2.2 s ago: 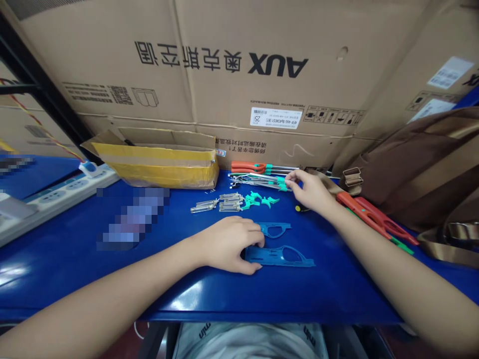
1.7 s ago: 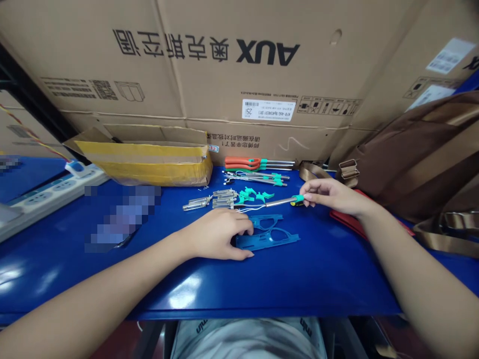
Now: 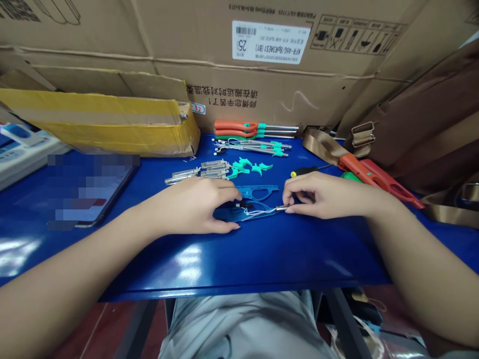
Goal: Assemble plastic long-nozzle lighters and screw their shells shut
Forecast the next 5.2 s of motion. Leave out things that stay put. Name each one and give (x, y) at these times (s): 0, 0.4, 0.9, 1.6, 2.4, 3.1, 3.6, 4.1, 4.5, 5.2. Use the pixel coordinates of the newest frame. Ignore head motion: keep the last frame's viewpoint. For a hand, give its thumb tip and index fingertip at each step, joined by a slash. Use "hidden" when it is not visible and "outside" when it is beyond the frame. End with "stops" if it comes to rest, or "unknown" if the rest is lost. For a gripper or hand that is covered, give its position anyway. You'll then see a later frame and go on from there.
metal nozzle tube with green collar and wires: (281, 208) (275, 210) (273, 213) (273, 212) (271, 212) (272, 213) (271, 216) (271, 215) (267, 215) (263, 218)
left hand: (236, 225)/(238, 205) (236, 220)/(239, 206) (235, 220)/(237, 206) (234, 219)/(238, 207) (235, 220)/(239, 206) (234, 224)/(239, 208) (239, 227)/(243, 208) (238, 225)/(242, 209) (237, 221)/(242, 207) (244, 212)/(243, 212)
right hand: (288, 211)/(290, 211) (280, 213)/(285, 213) (276, 218)/(273, 208) (281, 211)/(280, 213) (279, 213)/(278, 216) (278, 213)/(280, 218) (272, 215)/(278, 214) (273, 218)/(263, 213) (267, 220)/(263, 217) (269, 219)/(266, 221)

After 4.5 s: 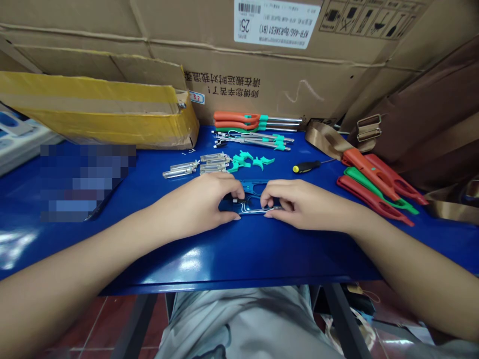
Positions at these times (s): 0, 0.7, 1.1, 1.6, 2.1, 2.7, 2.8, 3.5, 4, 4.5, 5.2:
metal nozzle tube with green collar and wires: (268, 209) (264, 212) (263, 212) (263, 211) (254, 212) (250, 212) (254, 213) (266, 214) (279, 207) (276, 208) (277, 215)
left hand: (237, 216)/(242, 201) (245, 206)/(244, 207) (253, 202)/(247, 206) (250, 201)/(244, 206) (250, 200)/(244, 204) (251, 200)/(244, 203) (251, 200)/(244, 204) (248, 200)/(243, 204) (242, 207)/(242, 206) (242, 210)/(240, 208) (244, 227)/(244, 209)
right hand: (268, 215)/(264, 211) (271, 214)/(267, 216) (270, 216)/(265, 216) (266, 221)/(252, 210) (265, 220)/(257, 218) (264, 221)/(252, 219) (263, 220)/(255, 220) (278, 237)/(280, 242) (290, 207)/(288, 204) (283, 207)/(288, 210) (276, 216)/(282, 214)

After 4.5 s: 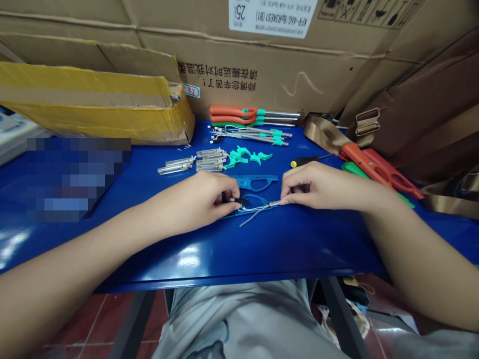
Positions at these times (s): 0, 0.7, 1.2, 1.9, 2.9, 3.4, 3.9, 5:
metal nozzle tube with green collar and wires: (274, 203) (275, 210) (275, 212) (276, 210) (268, 209) (257, 211) stops
left hand: (239, 206)/(237, 204) (241, 223)/(242, 205) (239, 217)/(242, 202) (238, 216)/(240, 200) (237, 215)/(238, 203) (241, 207)/(240, 207) (242, 205)/(242, 204) (236, 204)/(239, 204)
right hand: (280, 203)/(285, 206) (273, 212)/(279, 210) (274, 215)/(284, 212) (271, 213)/(281, 209) (260, 214)/(256, 212) (263, 211)/(256, 213) (261, 211)/(259, 214) (260, 206)/(256, 206)

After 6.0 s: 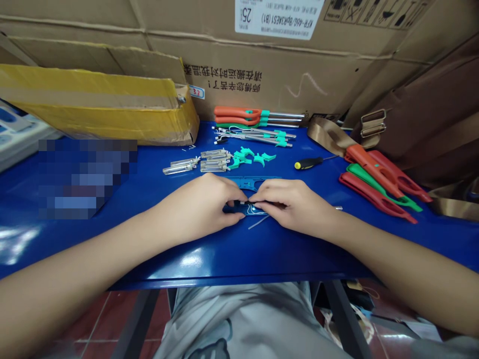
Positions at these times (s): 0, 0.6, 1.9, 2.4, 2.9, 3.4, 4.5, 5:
blue plastic lighter shell half: (249, 209) (251, 208) (262, 206) stops
metal nozzle tube with green collar and wires: (260, 211) (260, 210) (270, 214) stops
left hand: (240, 214)/(247, 209) (232, 214)/(238, 210) (251, 214)/(263, 217) (250, 215)/(266, 220) (250, 216)/(265, 220) (250, 215)/(262, 220) (251, 215)/(263, 218) (253, 214)/(268, 218)
right hand: (258, 204)/(248, 205) (257, 202)/(251, 202) (276, 210)/(275, 216) (276, 210)/(274, 215) (275, 210)/(274, 215) (277, 211)/(275, 215) (277, 211)/(275, 217) (281, 210)/(274, 218)

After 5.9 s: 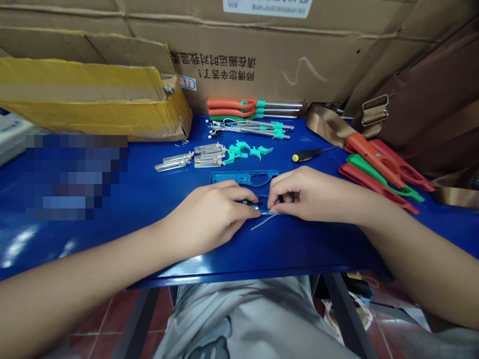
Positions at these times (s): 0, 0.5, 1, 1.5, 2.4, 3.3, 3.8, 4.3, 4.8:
blue plastic lighter shell half: (260, 204) (260, 204) (258, 203) (258, 203) (254, 194) (255, 194) (252, 198) (252, 198) (247, 198)
metal nozzle tube with green collar and wires: (269, 212) (268, 212) (267, 211) (266, 210) (284, 197) stops
green plastic trigger: (261, 152) (261, 152) (261, 152) (261, 152) (261, 152) (264, 163) (260, 186) (253, 180) (254, 191)
left hand: (248, 212)/(262, 216) (249, 212)/(256, 218) (248, 211)/(255, 216) (247, 211)/(255, 216) (237, 202)/(248, 203) (242, 195)/(250, 193) (249, 193)/(256, 187) (250, 190)/(247, 195) (237, 197)/(240, 193)
right hand: (277, 207)/(272, 215) (273, 207)/(270, 214) (270, 205)/(268, 212) (268, 207)/(268, 213) (268, 171)/(256, 163) (271, 166)/(274, 168) (262, 179)/(271, 185) (258, 190)/(261, 190) (264, 194)/(268, 197)

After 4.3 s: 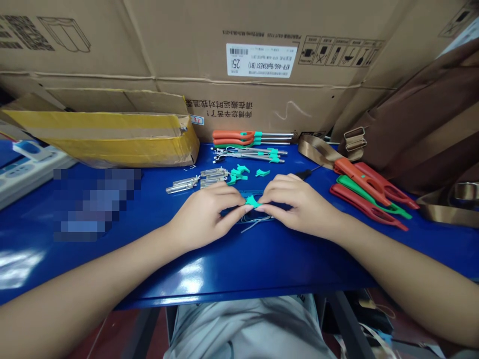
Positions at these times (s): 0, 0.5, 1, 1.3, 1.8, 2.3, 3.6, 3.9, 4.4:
green plastic trigger: (252, 201) (254, 211) (250, 214) (249, 214) (250, 215) (252, 217) (256, 213) stops
left hand: (250, 210)/(247, 214) (239, 216)/(241, 213) (238, 215)/(244, 213) (238, 216)/(245, 214) (239, 218)/(246, 215) (243, 226)/(251, 214) (246, 221)/(258, 219) stops
right hand: (257, 210)/(260, 210) (263, 213)/(266, 216) (260, 216)/(264, 221) (259, 216)/(262, 221) (262, 217)/(263, 225) (261, 220)/(265, 225) (272, 229)/(266, 231) (273, 214)/(273, 218) (270, 215)/(265, 214)

